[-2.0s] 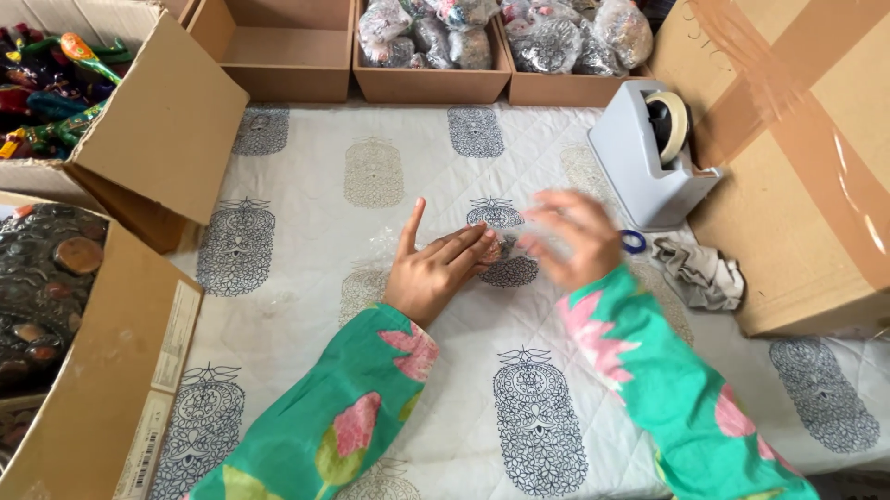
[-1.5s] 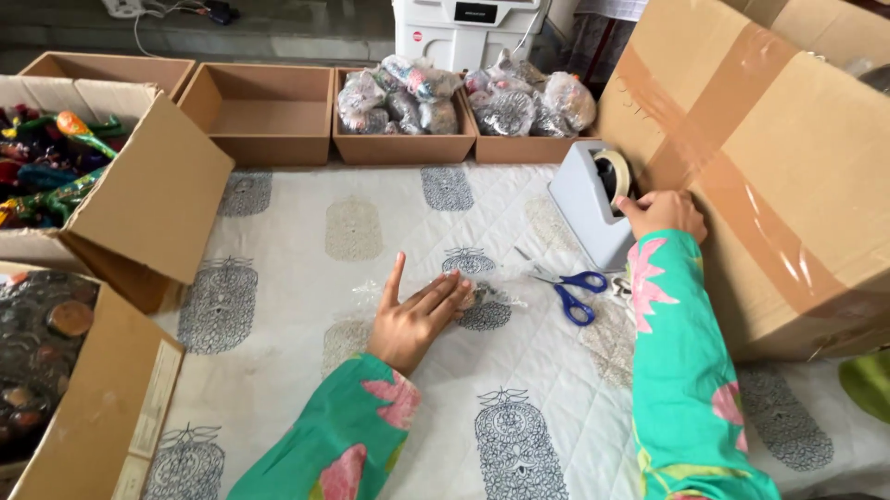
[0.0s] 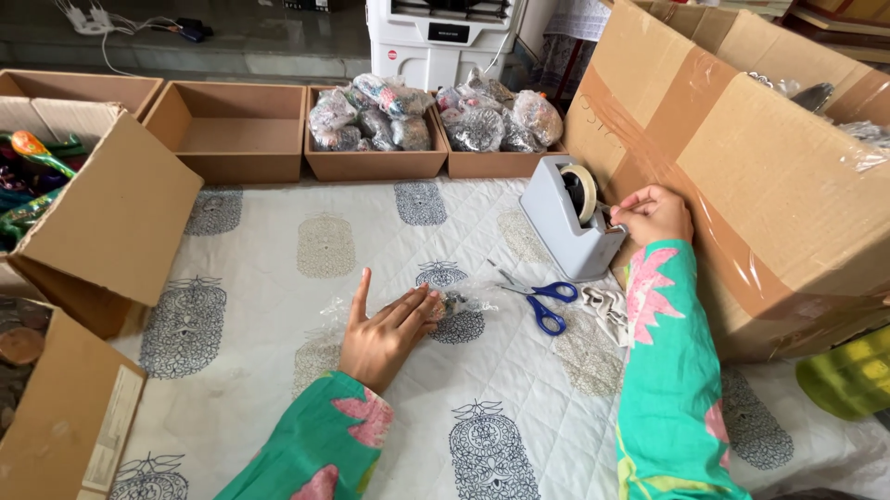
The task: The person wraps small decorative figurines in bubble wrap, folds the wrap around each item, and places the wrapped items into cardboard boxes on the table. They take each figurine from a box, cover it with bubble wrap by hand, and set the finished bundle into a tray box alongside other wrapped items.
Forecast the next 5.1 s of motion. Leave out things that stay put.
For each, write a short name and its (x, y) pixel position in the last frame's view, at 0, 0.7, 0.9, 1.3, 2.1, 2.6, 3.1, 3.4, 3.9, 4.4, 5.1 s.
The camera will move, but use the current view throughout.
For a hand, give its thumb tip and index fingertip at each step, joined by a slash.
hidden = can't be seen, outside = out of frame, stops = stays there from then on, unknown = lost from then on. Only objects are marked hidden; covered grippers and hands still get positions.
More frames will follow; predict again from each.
left hand: (433, 326)/(435, 290) (436, 328)/(435, 295) (435, 325)/(433, 292) (435, 324)/(435, 292) (433, 320)/(439, 279) (432, 313)/(464, 292) (430, 314)/(454, 287) (441, 317)/(437, 275) (443, 323)/(412, 274) (442, 313)/(415, 267) (434, 303)/(429, 293)
right hand: (616, 211)/(627, 204) (616, 228)/(635, 226) (619, 235)/(640, 235) (616, 237)/(635, 237) (546, 264)/(565, 257) (464, 306)/(481, 291) (456, 309)/(473, 302) (453, 309)/(473, 308) (455, 304)/(480, 319) (461, 303)/(474, 288) (526, 258)/(529, 253)

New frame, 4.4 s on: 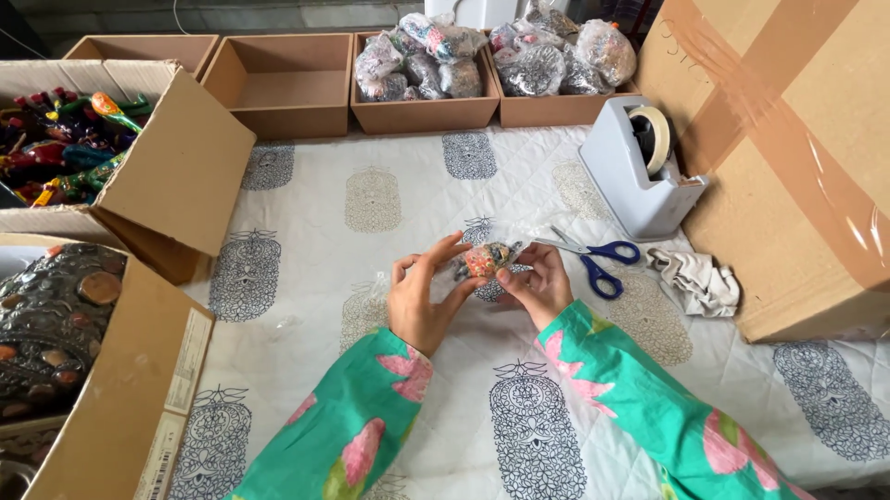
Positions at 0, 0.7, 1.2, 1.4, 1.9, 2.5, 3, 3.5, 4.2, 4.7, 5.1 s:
orange and black figurine in bubble wrap: (488, 258) (491, 270) (466, 253) (468, 255) (465, 252) (479, 263) (485, 270) (486, 272) (457, 238) (512, 274) (513, 300)
left hand: (484, 283)/(455, 235) (476, 273)/(471, 262) (442, 250)/(444, 247) (445, 251)/(447, 250) (454, 254)/(447, 245) (462, 286)/(468, 291) (459, 296)/(472, 299) (467, 298)/(466, 304) (455, 261)/(434, 224) (500, 299)/(488, 281) (489, 290)/(488, 260)
right hand: (505, 273)/(520, 256) (578, 225)/(583, 220) (543, 258)/(576, 234) (546, 250)/(580, 226) (592, 223)/(594, 218) (583, 237)/(543, 229) (571, 246)/(571, 200) (570, 253)/(565, 221) (586, 245)/(589, 207) (528, 262)/(520, 245) (526, 273)/(508, 260)

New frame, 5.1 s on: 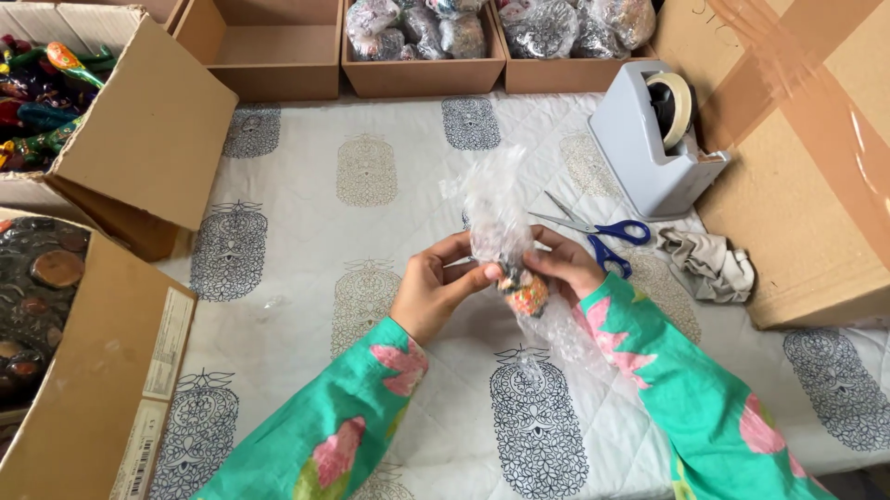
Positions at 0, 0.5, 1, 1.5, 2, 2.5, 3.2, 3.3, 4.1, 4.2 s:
orange and black figurine in bubble wrap: (519, 282) (506, 287) (500, 276) (503, 268) (513, 260) (524, 268) (495, 268) (501, 270) (491, 285) (489, 284)
left hand: (495, 272)/(493, 239) (477, 254)/(455, 255) (467, 262)/(452, 257) (479, 271)/(475, 254) (477, 269)/(486, 231) (504, 314)/(515, 255) (493, 297)/(495, 253) (499, 303)/(495, 253) (480, 268)/(473, 237) (484, 272)/(487, 250)
right hand: (532, 253)/(513, 237) (517, 269)/(510, 247) (475, 291)/(512, 236) (489, 281)/(499, 244) (491, 284)/(526, 239) (501, 279)/(515, 235) (511, 271)/(514, 255) (514, 267)/(516, 255) (517, 280)/(506, 264) (520, 282)/(509, 268)

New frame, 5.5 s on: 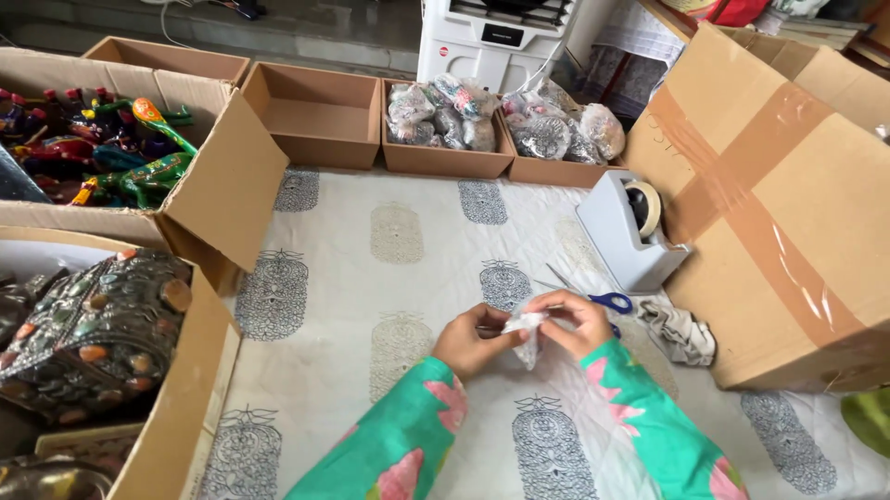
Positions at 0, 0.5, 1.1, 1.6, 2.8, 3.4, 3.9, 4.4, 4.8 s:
orange and black figurine in bubble wrap: (526, 337) (521, 336) (518, 320) (506, 345) (531, 336) (526, 338) (526, 348) (531, 342) (533, 330)
blue-handled scissors: (594, 300) (594, 300) (594, 300) (605, 300) (587, 353) (580, 353) (580, 357) (645, 340) (630, 297)
left hand: (523, 336)/(508, 322) (536, 342)/(524, 317) (531, 329)/(523, 285) (547, 333)/(536, 318) (553, 310)/(550, 302) (554, 310)/(549, 303) (559, 309)/(555, 302) (560, 271)/(555, 265) (576, 281)/(571, 277)
right hand: (543, 322)/(537, 309) (547, 319)/(540, 295) (602, 286)/(601, 258) (606, 332)/(623, 298) (608, 391)/(597, 360) (608, 378)/(603, 364) (605, 380)/(607, 371) (674, 365)/(679, 339) (657, 310)/(660, 308)

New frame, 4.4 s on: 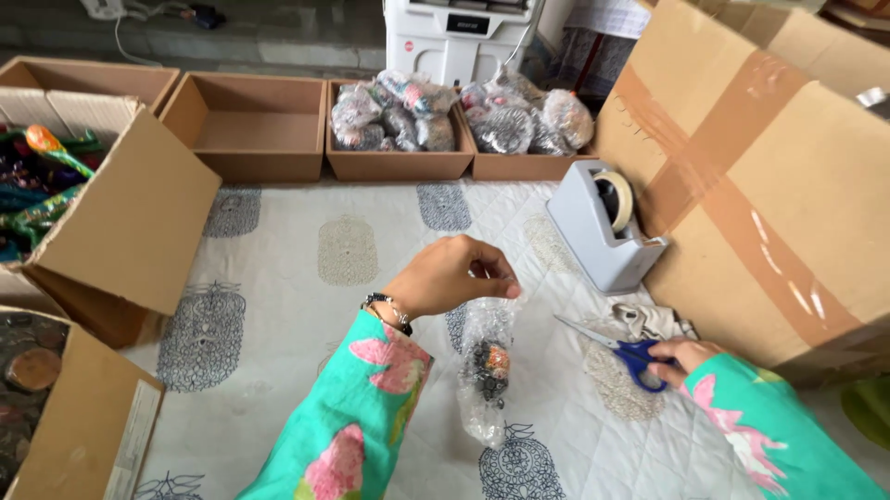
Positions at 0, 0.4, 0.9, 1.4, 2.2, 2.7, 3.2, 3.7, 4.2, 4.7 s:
orange and black figurine in bubble wrap: (489, 368) (491, 356) (490, 366) (490, 366) (490, 366) (490, 366) (482, 365) (472, 351) stops
blue-handled scissors: (622, 349) (602, 307) (594, 339) stops
small scrap of bubble wrap: hidden hidden (566, 317) (848, 177) hidden hidden hidden hidden hidden hidden
left hand: (513, 293)/(510, 284) (529, 305)/(526, 299) (566, 317)/(560, 261) (524, 218)/(527, 189) (392, 141)/(396, 132) (425, 334)/(461, 315) (460, 415)/(487, 390) (455, 375)/(461, 351) (474, 392)/(467, 365) (461, 376)/(454, 359)
right hand: (652, 376)/(657, 347) (630, 320)/(633, 318) (578, 327)/(582, 308) (855, 202)/(878, 197) outside (538, 375)/(510, 342) (498, 344)/(488, 338) (480, 409)/(499, 335) (506, 388)/(494, 374) (487, 378)/(493, 365)

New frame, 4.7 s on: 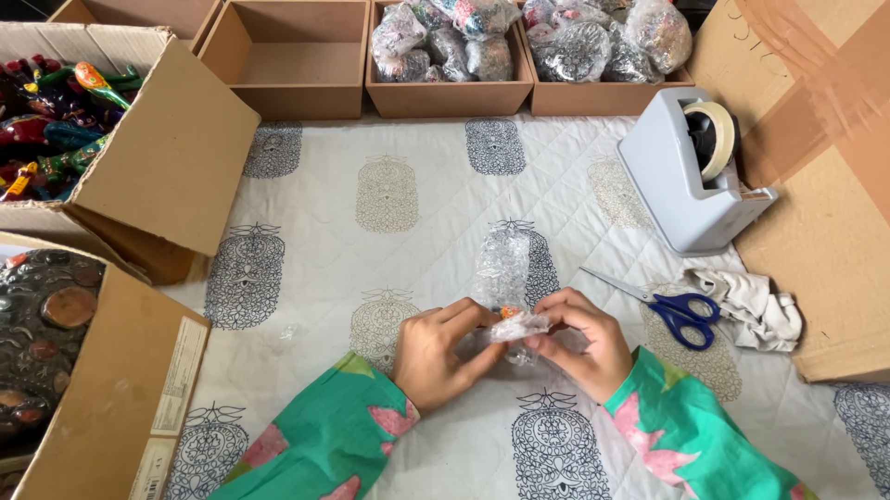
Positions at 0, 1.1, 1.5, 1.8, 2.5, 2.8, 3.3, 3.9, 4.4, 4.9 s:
orange and black figurine in bubble wrap: (512, 319) (509, 325) (505, 326) (504, 327) (507, 329) (503, 322) (508, 311) (509, 315) (496, 317) (484, 305)
left hand: (498, 342)/(490, 323) (510, 323)/(514, 305) (520, 323)/(502, 317) (493, 301)/(483, 302) (494, 316)/(471, 307) (486, 305)/(469, 287) (469, 283)/(464, 267) (515, 331)/(511, 300) (497, 321)/(498, 295) (490, 310)/(488, 293)
right hand: (528, 345)/(536, 330) (523, 338)/(524, 326) (528, 341)/(527, 338) (528, 328)/(525, 323) (527, 336)/(523, 306) (525, 338)/(529, 304) (530, 335)/(537, 279) (526, 338)/(538, 287) (547, 310)/(562, 274) (685, 202)/(713, 184)

